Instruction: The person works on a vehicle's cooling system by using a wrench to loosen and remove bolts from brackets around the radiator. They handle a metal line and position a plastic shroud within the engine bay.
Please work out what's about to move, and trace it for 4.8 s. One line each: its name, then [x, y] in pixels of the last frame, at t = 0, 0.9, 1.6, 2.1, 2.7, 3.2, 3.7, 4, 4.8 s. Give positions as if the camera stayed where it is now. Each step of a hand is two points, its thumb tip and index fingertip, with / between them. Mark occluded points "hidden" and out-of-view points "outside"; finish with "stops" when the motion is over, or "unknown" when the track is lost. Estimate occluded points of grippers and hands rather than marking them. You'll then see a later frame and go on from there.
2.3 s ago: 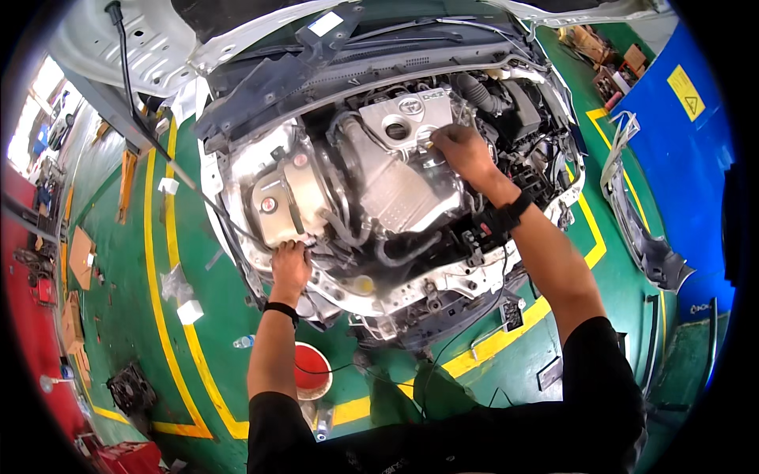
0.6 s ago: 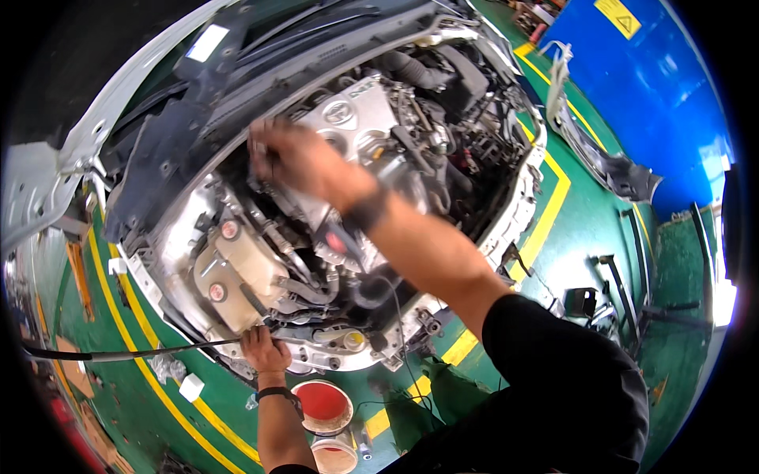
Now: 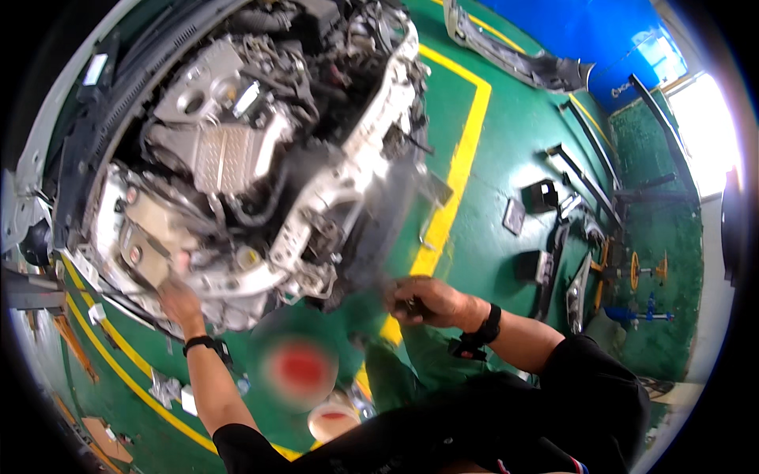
small metal ratchet wrench: [410, 308] [387, 290] [349, 261] [352, 254] [360, 238] hidden hidden hidden hidden
bent aluminium A/C line with block fitting: hidden [290, 289] [296, 289] [294, 280] [317, 264] [313, 270] [301, 264] [299, 260] [304, 257]
left hand: [175, 278]/[172, 277] [366, 301]/[364, 298] [328, 267]/[320, 271] [328, 260]/[322, 265] [326, 259]/[317, 262] [326, 260]/[319, 265] [297, 273]/[300, 268] [295, 272]/[293, 269] [297, 275]/[301, 267]
right hand: [396, 290]/[395, 300] [373, 267]/[374, 275] [337, 262]/[331, 266] [339, 256]/[334, 260] [346, 242]/[343, 243] [329, 256]/[342, 216] [329, 251]/[343, 214] [328, 255]/[340, 219] [329, 252]/[337, 233]

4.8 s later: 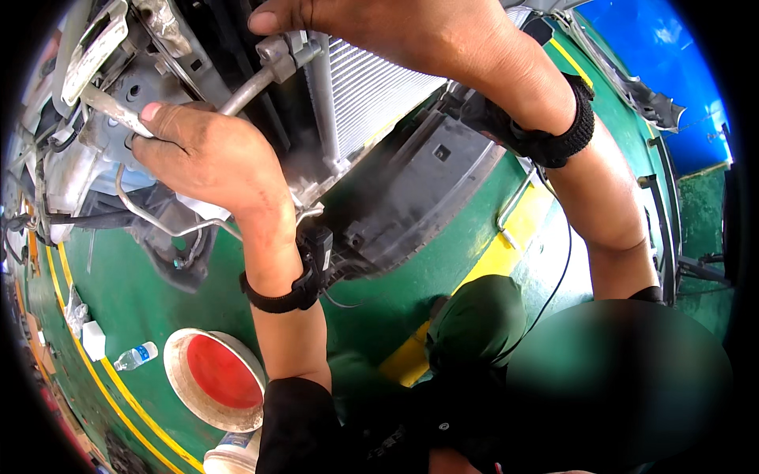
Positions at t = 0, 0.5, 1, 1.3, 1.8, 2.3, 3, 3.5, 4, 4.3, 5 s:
small metal ratchet wrench: hidden hidden [379, 32] [375, 31] [378, 27] [379, 26] [372, 42] [377, 45] [381, 30] [388, 95] [438, 180]
bent aluminium A/C line with block fitting: [229, 109] [215, 98] [192, 119] [189, 125] [188, 127] [191, 110] [171, 151] [183, 152] [206, 113] [226, 96] [245, 85]
left hand: [151, 115]/[190, 115] [140, 91]/[162, 116] [137, 95]/[169, 121] [129, 99]/[174, 121] [138, 101]/[169, 122] [127, 81]/[161, 105] [90, 105]/[116, 105] [99, 106]/[118, 96] [108, 95]/[141, 76] [129, 89]/[181, 77] [149, 64]/[203, 65]
right hand: [277, 20]/outside outside [337, 1]/[348, 40] [328, 12]/[354, 45] [329, 9]/[353, 40] [329, 9]/[349, 36] [319, 21]/[354, 61] [322, 20]/[353, 55] [333, 12]/[347, 56] [364, 21]/[354, 40] [401, 97]/[378, 69]

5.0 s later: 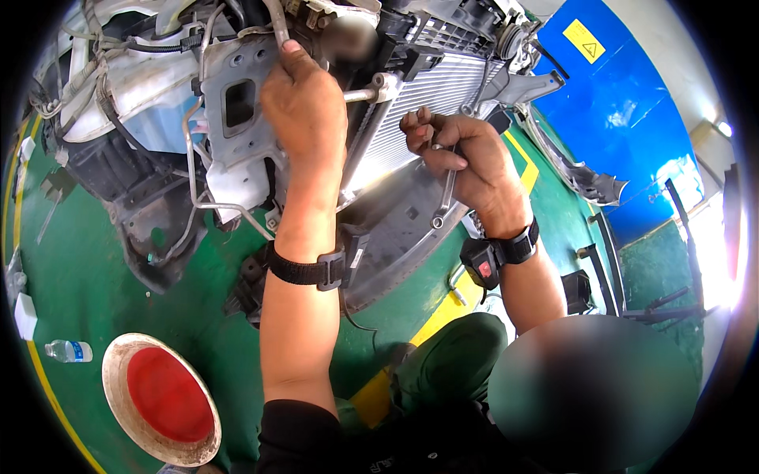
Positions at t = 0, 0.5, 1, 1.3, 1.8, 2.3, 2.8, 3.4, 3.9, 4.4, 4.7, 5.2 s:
small metal ratchet wrench: [448, 190] [470, 164] [401, 85] [378, 103] [388, 91] [378, 95] [389, 83] [380, 83] [379, 85] [390, 83] [384, 81] [397, 77]
bent aluminium A/C line with block fitting: [349, 96] [349, 95] [348, 96] [348, 96] [348, 95] [353, 95] [351, 93] [350, 93] [288, 33] [293, 36] [295, 38] [300, 36]
small steel bolt: [436, 147] [433, 130] hidden hidden hidden hidden hidden hidden hidden hidden hidden hidden
left hand: [289, 42]/[320, 69] [290, 41]/[320, 66] [289, 42]/[319, 67] [289, 41]/[322, 67] [292, 45]/[317, 67] [292, 42]/[322, 66] [291, 40]/[322, 64] [290, 40]/[320, 68] [293, 38]/[323, 67] [298, 36]/[322, 65] [302, 37]/[323, 64] [305, 36]/[328, 61]
right hand: [436, 136]/[426, 118] [434, 108]/[414, 115] [399, 87]/[385, 67] [393, 91]/[381, 87] [394, 78]/[364, 74] [390, 84]/[378, 79] [388, 88]/[369, 75] [386, 84]/[368, 71] [383, 85]/[369, 72] [392, 84]/[368, 72] [384, 82]/[369, 68] [388, 80]/[378, 71]

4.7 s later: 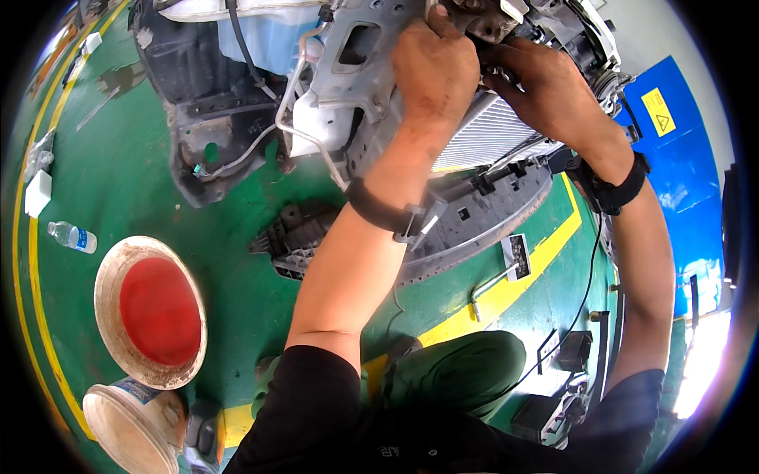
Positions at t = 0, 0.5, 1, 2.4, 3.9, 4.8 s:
small metal ratchet wrench: [498, 76] [511, 77] [510, 74] [511, 79] [483, 125] hidden
bent aluminium A/C line with block fitting: [432, 8] [438, 8] [438, 10] [434, 6] [420, 55] [451, 74]
left hand: [441, 9]/[447, 41] [445, 10]/[454, 40] [447, 8]/[447, 34] [442, 11]/[447, 40] [444, 37]/[408, 31] [468, 69]/[467, 53]
right hand: [498, 76]/[488, 59] [502, 76]/[496, 65] [501, 74]/[495, 61] [499, 79]/[493, 67] [463, 95]/[447, 100] [406, 58]/[390, 79]

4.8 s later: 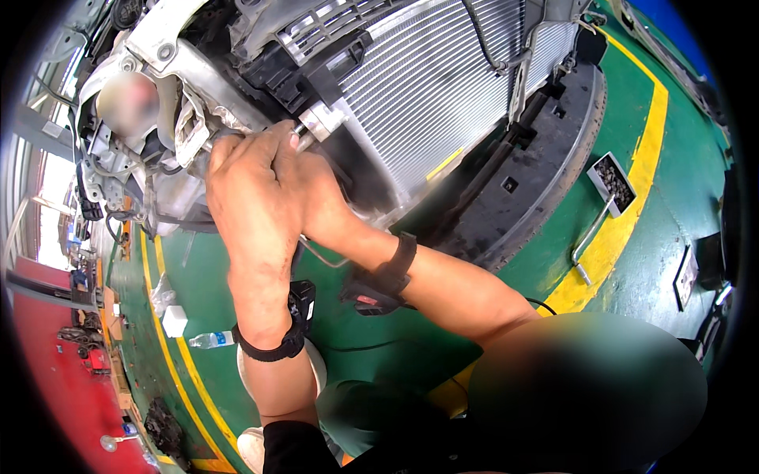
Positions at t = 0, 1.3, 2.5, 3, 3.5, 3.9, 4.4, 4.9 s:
bent aluminium A/C line with block fitting: [302, 142] [282, 143] [282, 152] [279, 155] [284, 148] stops
left hand: [290, 142]/[283, 125] [280, 145]/[268, 132] [283, 145]/[269, 140] [278, 150]/[267, 145] [280, 135]/[272, 139] [281, 140]/[271, 130] stops
right hand: [262, 172]/[274, 188] [249, 190]/[264, 197] [248, 180]/[259, 195] [253, 188]/[264, 198] [250, 183]/[261, 194] [245, 184]/[259, 192] [250, 184]/[261, 194] [253, 180]/[261, 192]

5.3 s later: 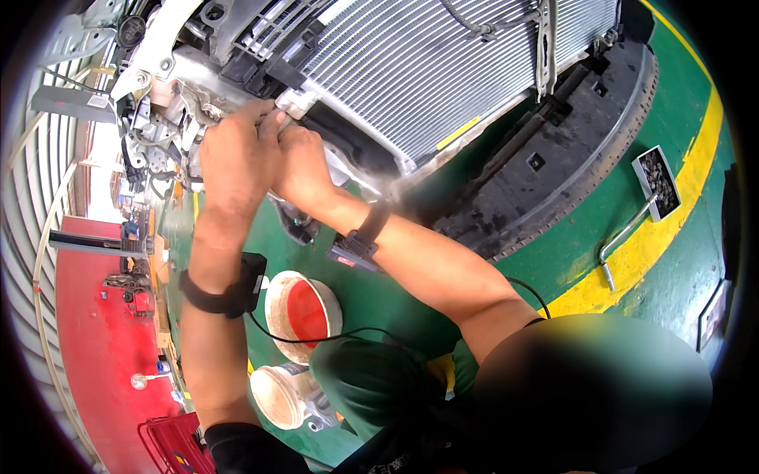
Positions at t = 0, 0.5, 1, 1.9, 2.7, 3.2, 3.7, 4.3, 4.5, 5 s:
small metal ratchet wrench: hidden hidden hidden hidden hidden hidden [320, 156] [330, 123] [329, 126] [324, 117]
bent aluminium A/C line with block fitting: [285, 116] [285, 117] [288, 111] [307, 102] [228, 125] [230, 127] [252, 146] stops
left hand: [271, 112]/[266, 107] [278, 112]/[271, 106] [284, 107]/[280, 109] [299, 117]/[295, 112] [304, 121]/[298, 117] [303, 113]/[292, 111] [257, 153]/[263, 152] [317, 129]/[346, 120] [320, 129]/[345, 125] [297, 111]/[309, 113]
right hand: [265, 148]/[273, 155] [269, 147]/[278, 155] [273, 143]/[283, 147] [290, 138]/[299, 140] [295, 132]/[303, 127] [300, 139]/[303, 133] [321, 173]/[312, 178] [297, 139]/[322, 115] [298, 138]/[324, 115] [311, 117]/[295, 84]

